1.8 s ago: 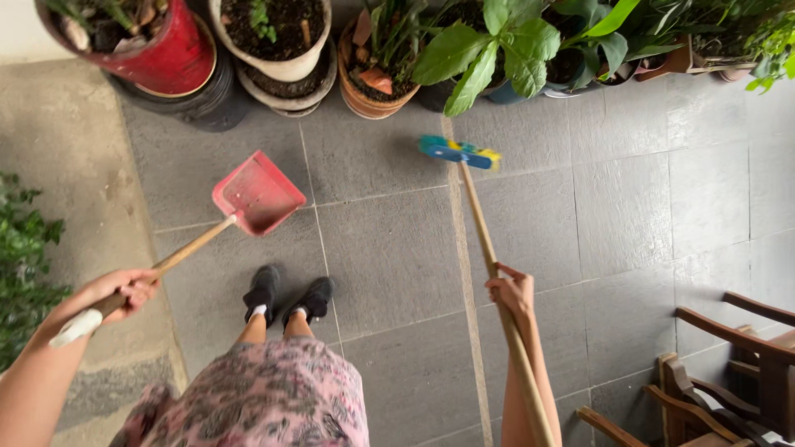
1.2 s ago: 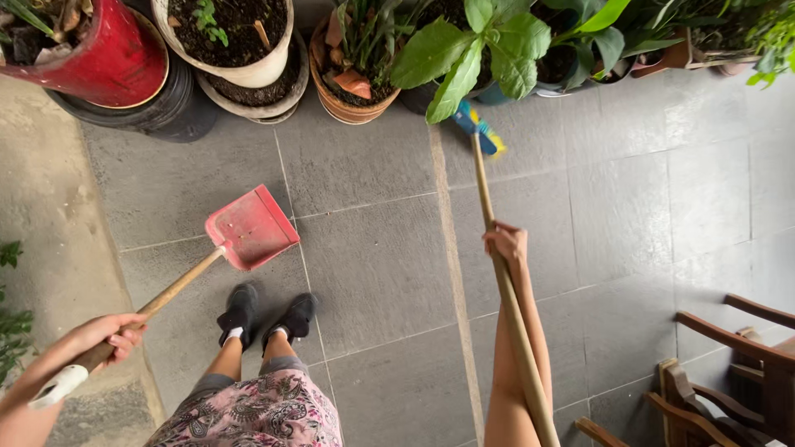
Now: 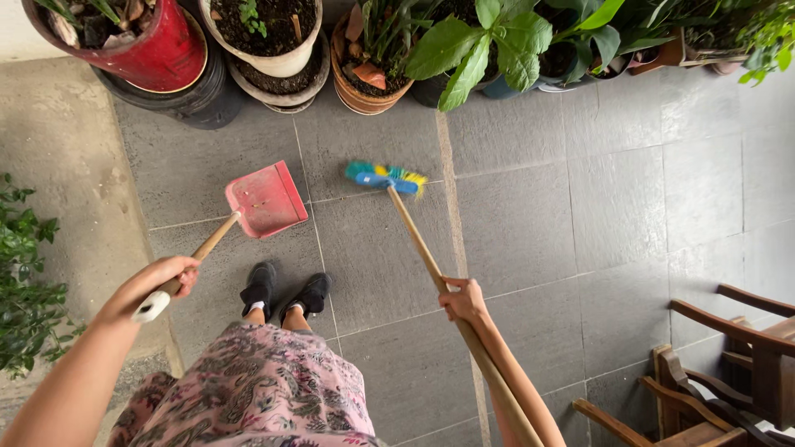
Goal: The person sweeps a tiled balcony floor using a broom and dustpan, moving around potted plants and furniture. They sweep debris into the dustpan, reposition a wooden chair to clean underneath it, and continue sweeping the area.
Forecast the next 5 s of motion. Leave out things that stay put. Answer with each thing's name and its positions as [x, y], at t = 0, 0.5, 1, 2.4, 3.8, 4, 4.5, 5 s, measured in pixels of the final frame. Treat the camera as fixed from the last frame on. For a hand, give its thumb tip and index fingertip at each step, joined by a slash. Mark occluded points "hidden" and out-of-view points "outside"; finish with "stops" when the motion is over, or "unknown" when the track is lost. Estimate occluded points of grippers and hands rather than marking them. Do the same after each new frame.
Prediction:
blue and yellow broom with wooden handle: [417, 241] [461, 246] [316, 264] [603, 301] outside outside outside outside
red dustpan with long wooden handle: [260, 205] [266, 196] [255, 195] [527, 190] outside outside outside outside
left hand: [199, 263]/[194, 270] [230, 229]/[223, 240] [252, 219]/[252, 222] [470, 219]/[462, 215] outside outside outside outside
right hand: [444, 297]/[441, 276] [473, 291]/[472, 277] [331, 321]/[333, 304] [592, 397]/[591, 365] outside outside outside outside

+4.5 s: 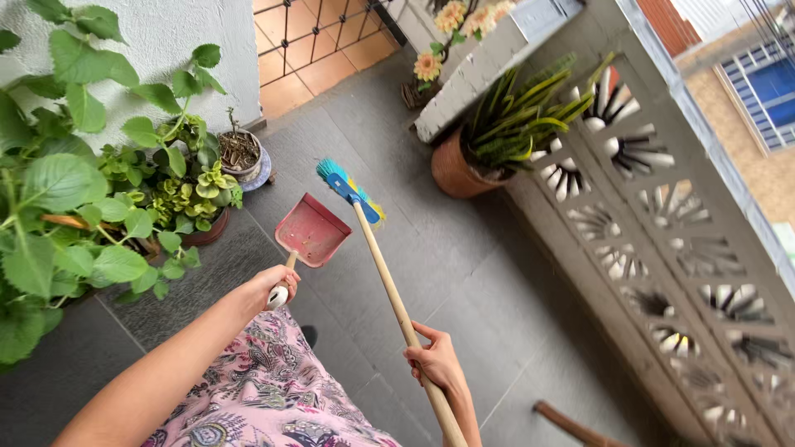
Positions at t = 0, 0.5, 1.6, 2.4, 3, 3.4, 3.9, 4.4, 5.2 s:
blue and yellow broom with wooden handle: [386, 278] [411, 130] [423, 61] [418, 59] [391, 67] [391, 88] [362, 94] [377, 104] [419, 138]
red dustpan with long wooden handle: [308, 236] [345, 153] [349, 96] [325, 118] [324, 116] [312, 122] [313, 139] [323, 160] [290, 199]
left hand: [299, 277]/[298, 278] [341, 185]/[336, 184] [347, 136]/[346, 136] [316, 161]/[309, 160] [318, 167]/[313, 169] [313, 165]/[306, 165] [325, 193]/[321, 196] [338, 216]/[335, 220] [279, 248]/[271, 250]
right hand: [409, 354]/[410, 321] [440, 174]/[434, 160] [439, 83]/[434, 78] [433, 84]/[432, 78] [410, 93]/[407, 87] [430, 112]/[422, 104] [387, 113]/[379, 107] [421, 123]/[409, 117] [458, 168]/[450, 159]

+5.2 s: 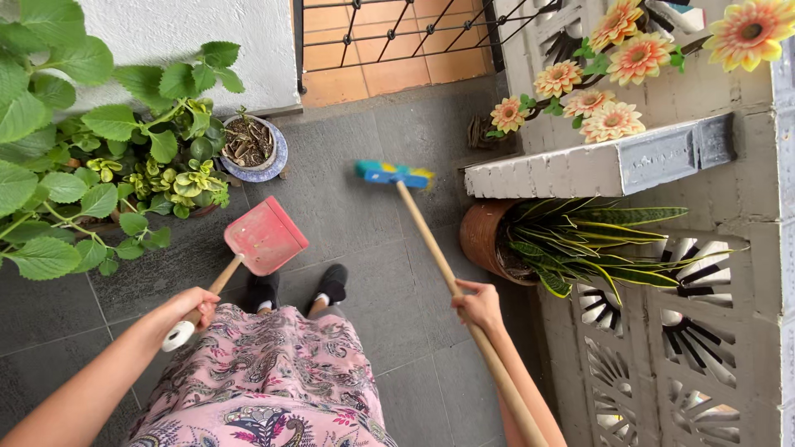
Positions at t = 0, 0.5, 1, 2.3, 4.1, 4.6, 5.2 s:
blue and yellow broom with wooden handle: [430, 240] [454, 241] [300, 320] [257, 298] hidden hidden [463, 221]
red dustpan with long wooden handle: [261, 241] [248, 228] [242, 236] [201, 258] [390, 209] stops
artificial orange and yellow flower arrangement: [602, 77] [602, 77] [602, 77] [602, 77] [602, 77] [592, 94] [574, 91]
left hand: [222, 297]/[209, 300] [208, 280]/[200, 283] [220, 260]/[212, 264] [157, 303]/[142, 310] [449, 195]/[430, 187] [699, 68]/[693, 38] [654, 46]/[669, 39]
right hand: [456, 303]/[455, 281] [466, 285]/[466, 284] [309, 385]/[316, 359] [269, 366]/[274, 339] unknown

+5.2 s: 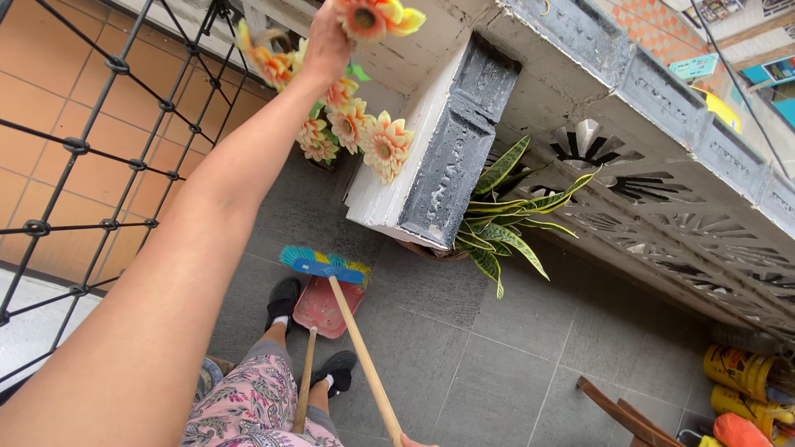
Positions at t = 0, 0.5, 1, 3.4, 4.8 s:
blue and yellow broom with wooden handle: [363, 351] [342, 314] [332, 219] [378, 342] [406, 387]
red dustpan with long wooden handle: [323, 310] [323, 310] [323, 310] [323, 310] [281, 384]
artificial orange and yellow flower arrangement: [338, 99] [210, 219] [119, 405] [332, 133] [313, 207]
left hand: [344, 27]/[348, 8] [147, 227]/[127, 213] [22, 445]/outside [309, 140]/[272, 122] outside
right hand: outside/[414, 411] [401, 379]/[385, 349] [360, 257]/[358, 234] [404, 419]/[403, 383] [417, 432]/[418, 407]

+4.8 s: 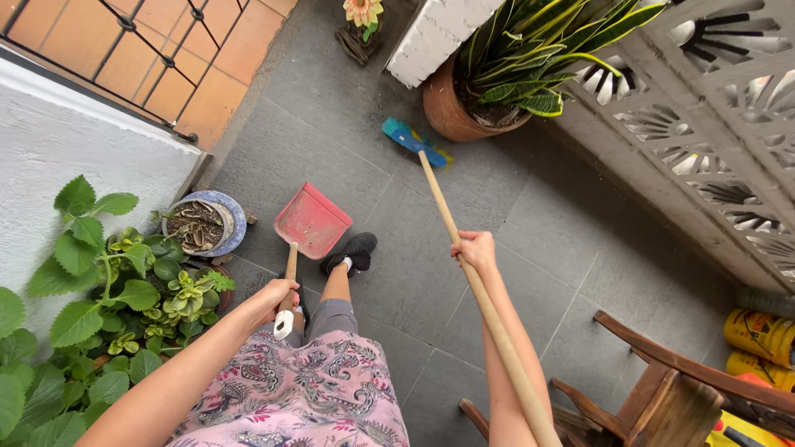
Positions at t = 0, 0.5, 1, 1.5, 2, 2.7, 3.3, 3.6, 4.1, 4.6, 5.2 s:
blue and yellow broom with wooden handle: [445, 211] [473, 254] [370, 307] [418, 215] [407, 225] [528, 283] [616, 195] [618, 195] [592, 182] [547, 277] [587, 259]
red dustpan with long wooden handle: [309, 226] [307, 237] [307, 249] [310, 243] [313, 240] [386, 247] [467, 231] [469, 234] [465, 224] [465, 238] [443, 225]
left hand: [297, 284]/[297, 293] [298, 284]/[297, 290] [307, 278]/[308, 281] [298, 296]/[297, 310] [301, 279]/[302, 287] [366, 296]/[366, 305] [445, 294]/[446, 302] [451, 284]/[452, 292] [447, 275]/[448, 283] [463, 260]/[460, 265] [427, 256]/[429, 263]
right hand: [452, 253]/[454, 236] [483, 306]/[485, 285] [402, 375]/[397, 345] [440, 274]/[440, 249] [424, 272]/[422, 254] [543, 362]/[546, 336] [620, 224]/[619, 212] [622, 222]/[621, 208] [594, 216]/[594, 201] [592, 331]/[579, 307] [652, 332]/[628, 298]

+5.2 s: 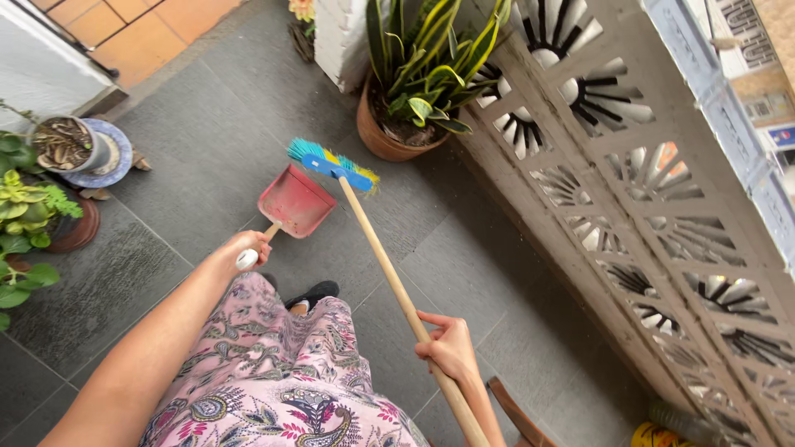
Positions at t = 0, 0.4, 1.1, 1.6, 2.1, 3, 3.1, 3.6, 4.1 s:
blue and yellow broom with wooden handle: [384, 258] [319, 193] [285, 123] [290, 127] [356, 193] [384, 229] [394, 260] [491, 243] [496, 229]
red dustpan with long wooden handle: [293, 207] [227, 154] [217, 114] [224, 127] [253, 144] [229, 220] [235, 223] [295, 224] [328, 231]
left hand: [270, 236]/[269, 243] [203, 200]/[207, 211] [201, 148]/[205, 158] [194, 168]/[199, 177] [221, 185]/[223, 195] [202, 274]/[207, 285] [212, 268]/[215, 278] [251, 272]/[248, 282] [301, 267]/[300, 276]
right hand: [420, 351]/[417, 314] [365, 278]/[362, 244] [337, 199]/[333, 168] [340, 192]/[335, 166] [388, 271]/[389, 242] [410, 280]/[407, 261] [418, 313]/[416, 292] [498, 294]/[500, 279] [490, 245]/[491, 235]

